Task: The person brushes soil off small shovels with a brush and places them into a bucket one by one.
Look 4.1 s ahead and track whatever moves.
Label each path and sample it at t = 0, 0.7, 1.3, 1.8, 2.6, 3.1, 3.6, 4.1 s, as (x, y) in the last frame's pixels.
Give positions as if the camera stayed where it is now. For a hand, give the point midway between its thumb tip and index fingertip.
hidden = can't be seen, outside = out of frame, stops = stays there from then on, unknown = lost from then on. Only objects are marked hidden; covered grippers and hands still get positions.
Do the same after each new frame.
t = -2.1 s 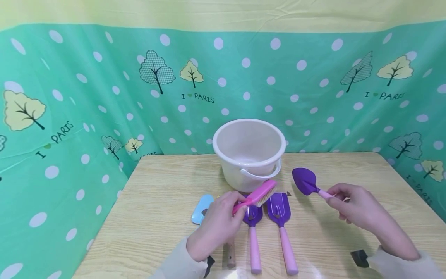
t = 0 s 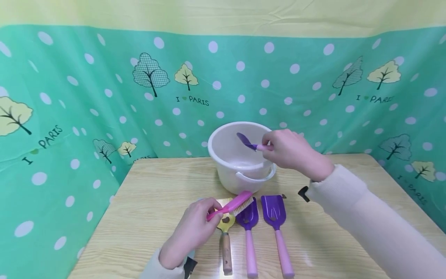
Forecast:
purple pointed shovel with pink handle: (255, 146) (244, 154) (245, 159) (241, 163) stops
right hand: (259, 149) (247, 153) (249, 159) (248, 164) (248, 153) (266, 143) (280, 165) (283, 194)

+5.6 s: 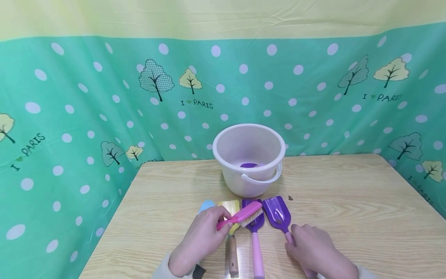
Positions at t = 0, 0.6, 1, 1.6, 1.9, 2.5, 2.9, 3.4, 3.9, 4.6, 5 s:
pink brush: (245, 214) (245, 215) (246, 215) (257, 216) (271, 213) (285, 208) (285, 208) (284, 209) (280, 209) (288, 211) (288, 213)
purple square shovel with pink handle: (286, 231) (289, 230) (292, 225) (296, 217) (299, 215) (300, 208) (301, 208) (301, 211) (303, 216) stops
left hand: (228, 225) (229, 225) (229, 225) (241, 226) (256, 225) (270, 220) (271, 220) (270, 220) (268, 219) (275, 224) (276, 227)
right hand: (291, 247) (295, 242) (300, 238) (303, 229) (307, 226) (307, 218) (310, 220) (310, 223) (312, 227) stops

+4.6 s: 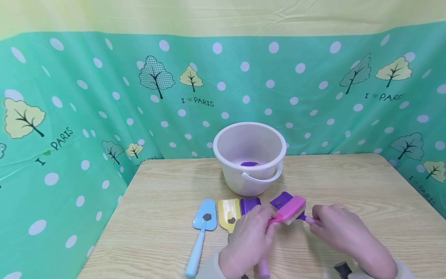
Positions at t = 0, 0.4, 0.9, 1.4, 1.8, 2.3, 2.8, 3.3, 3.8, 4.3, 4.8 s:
pink brush: (289, 211) (289, 212) (281, 209) (278, 208) (279, 205) (278, 206) (267, 200) (269, 198) (271, 195) (274, 197) (288, 201)
purple square shovel with pink handle: (305, 218) (305, 218) (307, 222) (312, 226) (312, 222) (307, 221) (311, 219) (312, 211) (311, 207) (309, 205) (304, 211)
left hand: (276, 224) (277, 226) (270, 222) (268, 221) (269, 218) (268, 219) (259, 214) (259, 213) (261, 210) (265, 212) (274, 216)
right hand: (313, 228) (314, 229) (315, 231) (322, 237) (321, 233) (316, 233) (319, 229) (322, 223) (321, 220) (316, 215) (312, 223)

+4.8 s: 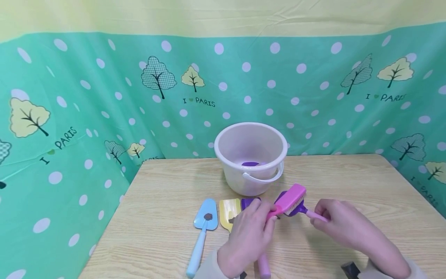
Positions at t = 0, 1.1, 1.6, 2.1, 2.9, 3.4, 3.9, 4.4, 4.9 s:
pink brush: (289, 201) (275, 201) (275, 199) (287, 205) (274, 200) (270, 200) (270, 200) (269, 202) (265, 203)
purple square shovel with pink handle: (305, 211) (308, 213) (309, 213) (304, 216) (307, 213) (310, 209) (313, 204) (315, 199) (312, 191)
left hand: (275, 216) (266, 215) (265, 215) (275, 220) (265, 216) (261, 215) (260, 215) (259, 216) (255, 215)
right hand: (313, 223) (315, 225) (316, 225) (311, 228) (314, 225) (317, 222) (316, 214) (318, 210) (319, 201)

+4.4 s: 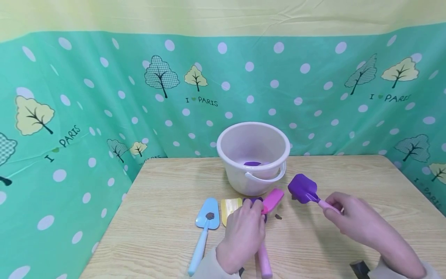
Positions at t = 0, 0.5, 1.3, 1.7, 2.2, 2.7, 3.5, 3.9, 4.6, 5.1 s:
pink brush: (271, 202) (268, 203) (267, 205) (261, 207) (250, 207) (238, 205) stops
purple square shovel with pink handle: (318, 200) (315, 191) (319, 183) (318, 176) (308, 159) (282, 145) (260, 152) (256, 160) (256, 161) (258, 164)
left hand: (262, 215) (258, 215) (255, 216) (250, 219) (237, 219) (226, 217) (222, 217) stops
right hand: (321, 211) (322, 202) (327, 192) (326, 185) (317, 167) (290, 152) (265, 153) (262, 158) (262, 159) (262, 162)

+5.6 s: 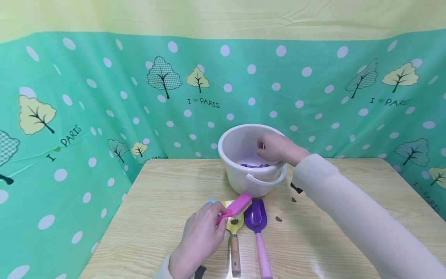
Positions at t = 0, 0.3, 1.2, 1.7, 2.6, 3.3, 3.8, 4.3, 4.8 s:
purple scoop shovel with pink handle: (258, 233) (258, 233) (258, 233) (258, 233) (258, 233) (258, 233) (260, 233) (264, 233) (271, 231)
right hand: (259, 153) (264, 146) (277, 163) (276, 192) (261, 231) (252, 242) (260, 245) (267, 242) (273, 236)

